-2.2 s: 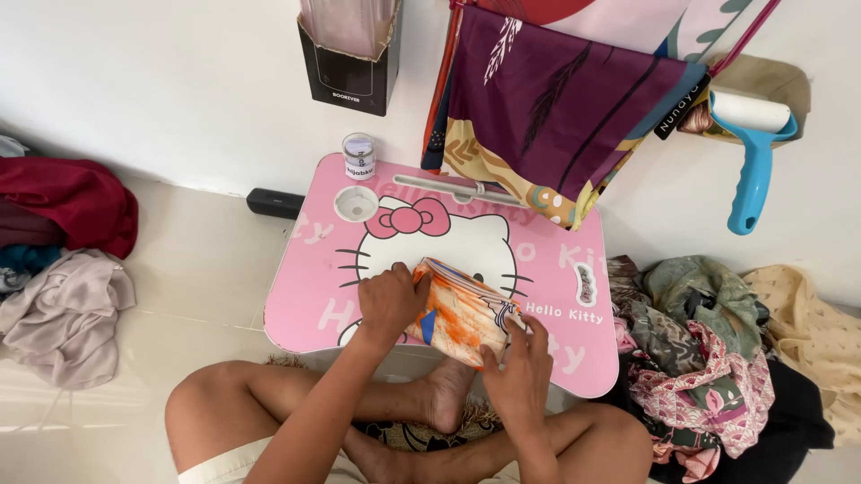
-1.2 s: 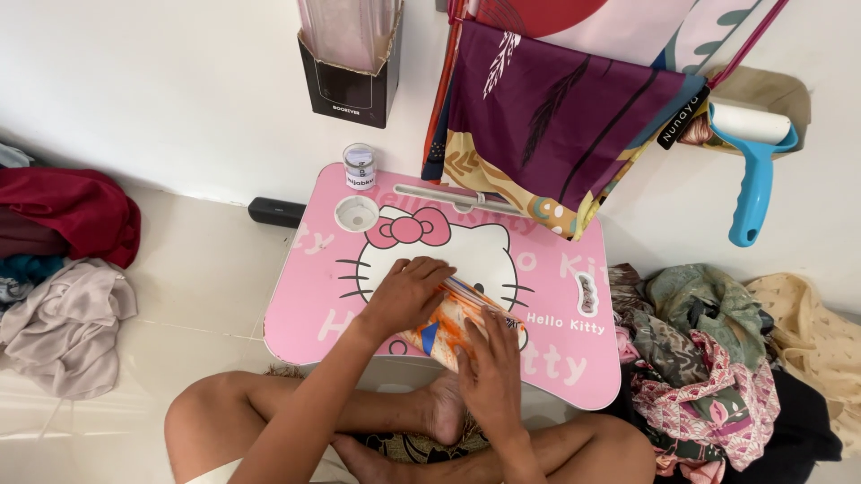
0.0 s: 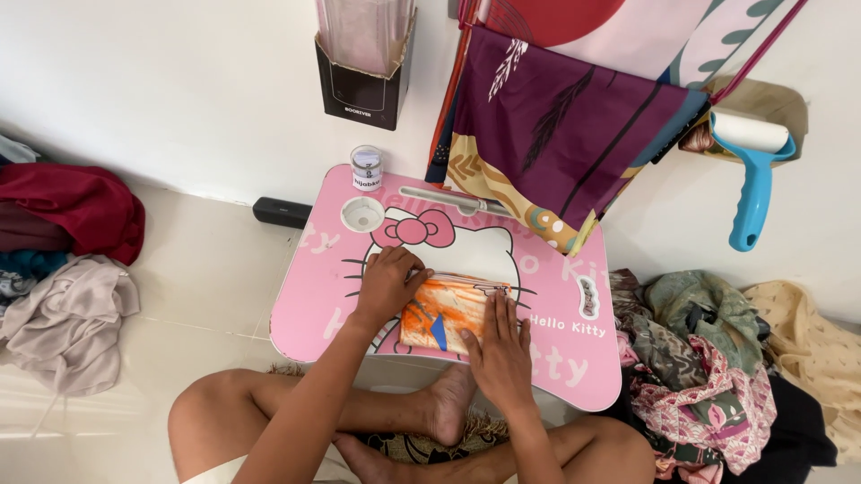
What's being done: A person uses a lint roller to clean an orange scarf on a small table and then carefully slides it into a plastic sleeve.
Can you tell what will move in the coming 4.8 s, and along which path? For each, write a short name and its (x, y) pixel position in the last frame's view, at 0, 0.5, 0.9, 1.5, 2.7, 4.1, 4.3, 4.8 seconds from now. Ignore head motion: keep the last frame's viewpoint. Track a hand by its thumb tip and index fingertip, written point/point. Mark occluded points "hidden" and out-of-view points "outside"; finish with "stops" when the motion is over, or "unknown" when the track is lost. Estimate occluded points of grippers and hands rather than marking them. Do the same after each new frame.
orange patterned scarf: (452, 315) (476, 316) (442, 321) stops
blue-handled lint roller: (755, 163) (755, 163) (755, 163) (762, 168) (405, 296) (449, 319) (478, 326) (473, 318)
left hand: (429, 272)/(418, 272) (451, 282)/(457, 277) (532, 330)/(508, 282) (518, 296)/(520, 284) (452, 337)/(449, 310) (420, 300)/(426, 276) stops
right hand: (465, 331)/(491, 296) (518, 375)/(537, 341) (530, 370)/(545, 340) (759, 201)/(797, 174) (420, 308)/(410, 292) (470, 328)/(455, 313) (499, 334)/(483, 319) (495, 329)/(479, 312)

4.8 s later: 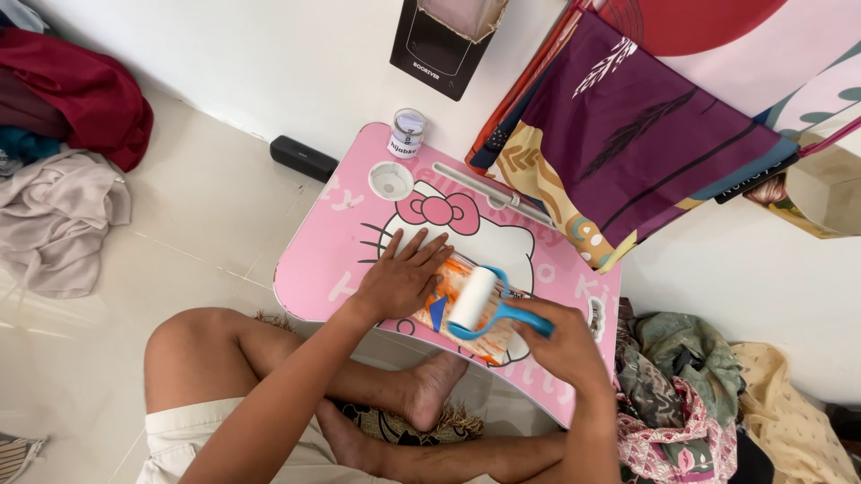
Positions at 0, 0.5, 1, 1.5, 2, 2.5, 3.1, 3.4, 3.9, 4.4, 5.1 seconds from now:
blue-handled lint roller: (495, 308) (524, 335) (488, 315) (493, 312) (526, 339) (569, 311) (480, 287) (478, 277) (462, 307) (473, 283) (503, 287)
left hand: (441, 277)/(451, 249) (440, 278)/(450, 246) (440, 277)/(449, 246) (439, 278)/(449, 246) (440, 277)/(448, 246) (497, 347)/(484, 300) (487, 366)/(507, 335) (482, 371)/(500, 337) (495, 368)/(502, 336) (484, 370)/(505, 337) (485, 366)/(501, 328)
right hand: (517, 324)/(505, 304) (541, 350)/(535, 329) (508, 330)/(501, 307) (509, 327)/(503, 306) (543, 356)/(538, 337) (573, 348)/(582, 321) (485, 310)/(485, 286) (483, 297)/(483, 275) (467, 336)/(468, 308) (479, 311)/(479, 286) (508, 310)/(508, 289)

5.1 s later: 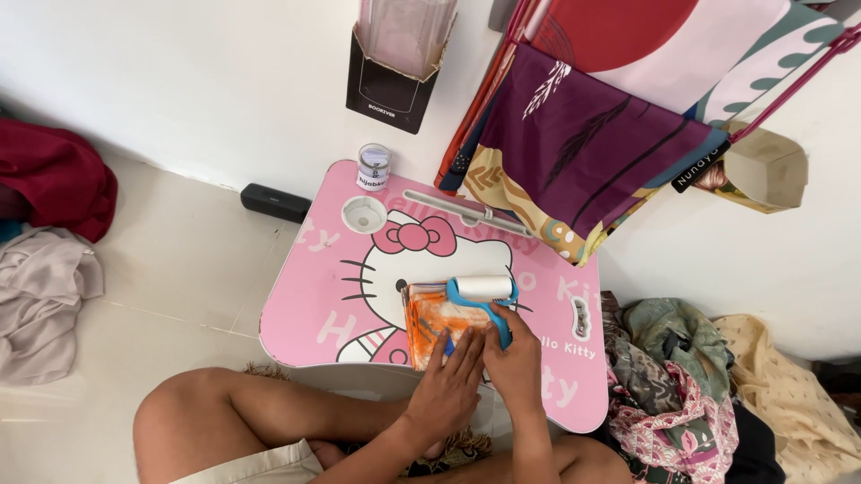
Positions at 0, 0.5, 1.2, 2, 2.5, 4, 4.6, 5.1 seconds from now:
blue-handled lint roller: (486, 304) (497, 292) (492, 334) (498, 346) (564, 340) (456, 331) (498, 284) (486, 315)
left hand: (480, 385)/(490, 344) (476, 400)/(491, 348) (449, 329)/(447, 293) (450, 329)/(449, 288) (522, 390)/(513, 330) (466, 347)/(481, 322) (499, 389)/(511, 347) (433, 316)/(434, 282)
right hand: (493, 326)/(490, 305) (503, 318)/(505, 299) (514, 346)/(509, 335) (517, 357)/(516, 346) (588, 369)/(588, 351) (471, 348)/(473, 326) (510, 316)/(516, 287) (509, 327)/(502, 309)

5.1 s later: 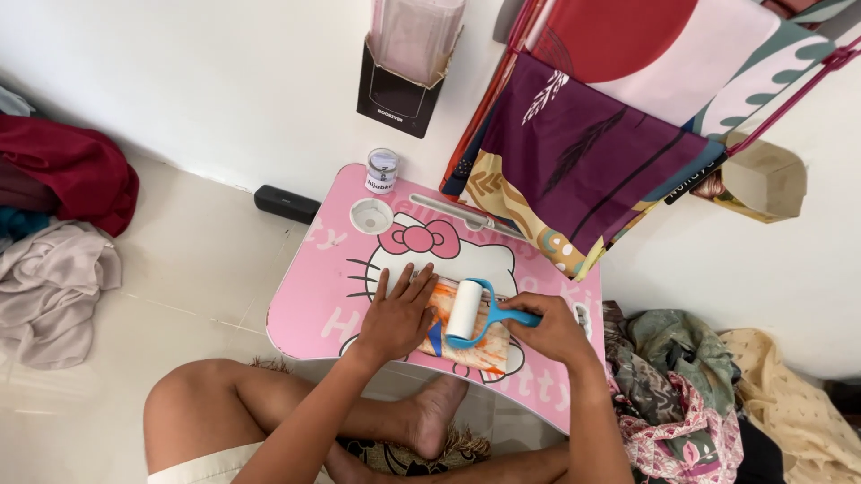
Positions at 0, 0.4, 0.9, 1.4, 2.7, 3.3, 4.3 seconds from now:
blue-handled lint roller: (486, 313) (532, 334) (722, 263) (752, 211) (763, 221) stops
left hand: (434, 310)/(436, 278) (434, 309)/(435, 278) (411, 302)/(402, 264) (389, 315)/(398, 319) (384, 161)/(386, 167) (387, 161)/(379, 159) (461, 303)/(464, 296)
right hand: (506, 322)/(500, 305) (554, 343)/(548, 327) (733, 301)/(761, 279) (756, 235)/(778, 217) (564, 361)/(561, 354) stops

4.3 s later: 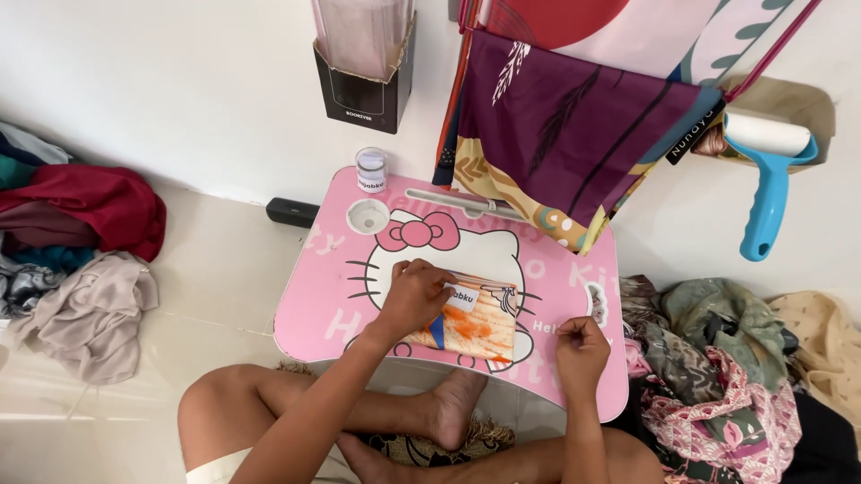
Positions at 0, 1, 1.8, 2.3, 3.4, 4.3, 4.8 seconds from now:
orange patterned scarf: (468, 323) (468, 323) (451, 318) (452, 334) (458, 318) (451, 329) (452, 330)
white hijabku label: (463, 297) (450, 291) (440, 314) stops
left hand: (450, 291)/(453, 284) (447, 291)/(444, 289) (445, 358)/(441, 304) (426, 363)/(440, 324) (423, 326)/(422, 310) (407, 352)/(432, 320) (408, 353)/(432, 327)
right hand: (565, 336)/(560, 331) (455, 330)/(457, 303) (446, 373)/(457, 310) (472, 374)/(457, 333) (482, 333)/(487, 328) (473, 364)/(467, 343) (476, 365)/(472, 337)

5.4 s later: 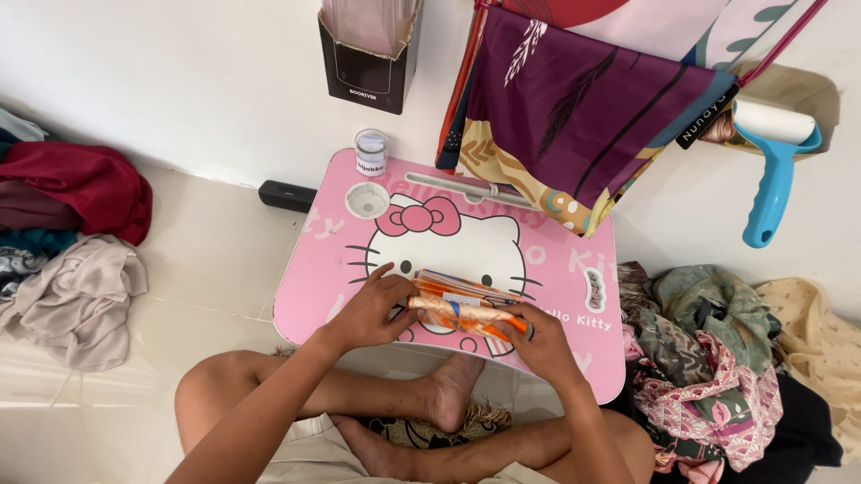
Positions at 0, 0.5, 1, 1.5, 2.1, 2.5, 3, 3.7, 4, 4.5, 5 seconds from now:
orange patterned scarf: (463, 305) (466, 302) (465, 301) (467, 305) (456, 327) (458, 329) (467, 333) (480, 316) (488, 311) (488, 302) (487, 300)
left hand: (418, 316)/(417, 301) (423, 301)/(416, 291) (426, 290)/(419, 276) (423, 300)/(433, 272) (446, 360)/(429, 338) (442, 359)/(440, 354) (473, 396)/(476, 381) (486, 372)/(489, 360) (506, 382)/(502, 363) (373, 27)/outside outside
right hand: (495, 326)/(495, 312) (503, 322)/(510, 317) (504, 301)/(516, 295) (500, 302)/(510, 290) (445, 296)/(482, 296) (436, 303)/(471, 302) (442, 307)/(474, 277) (493, 295)/(494, 267) (491, 299)/(496, 267) stops

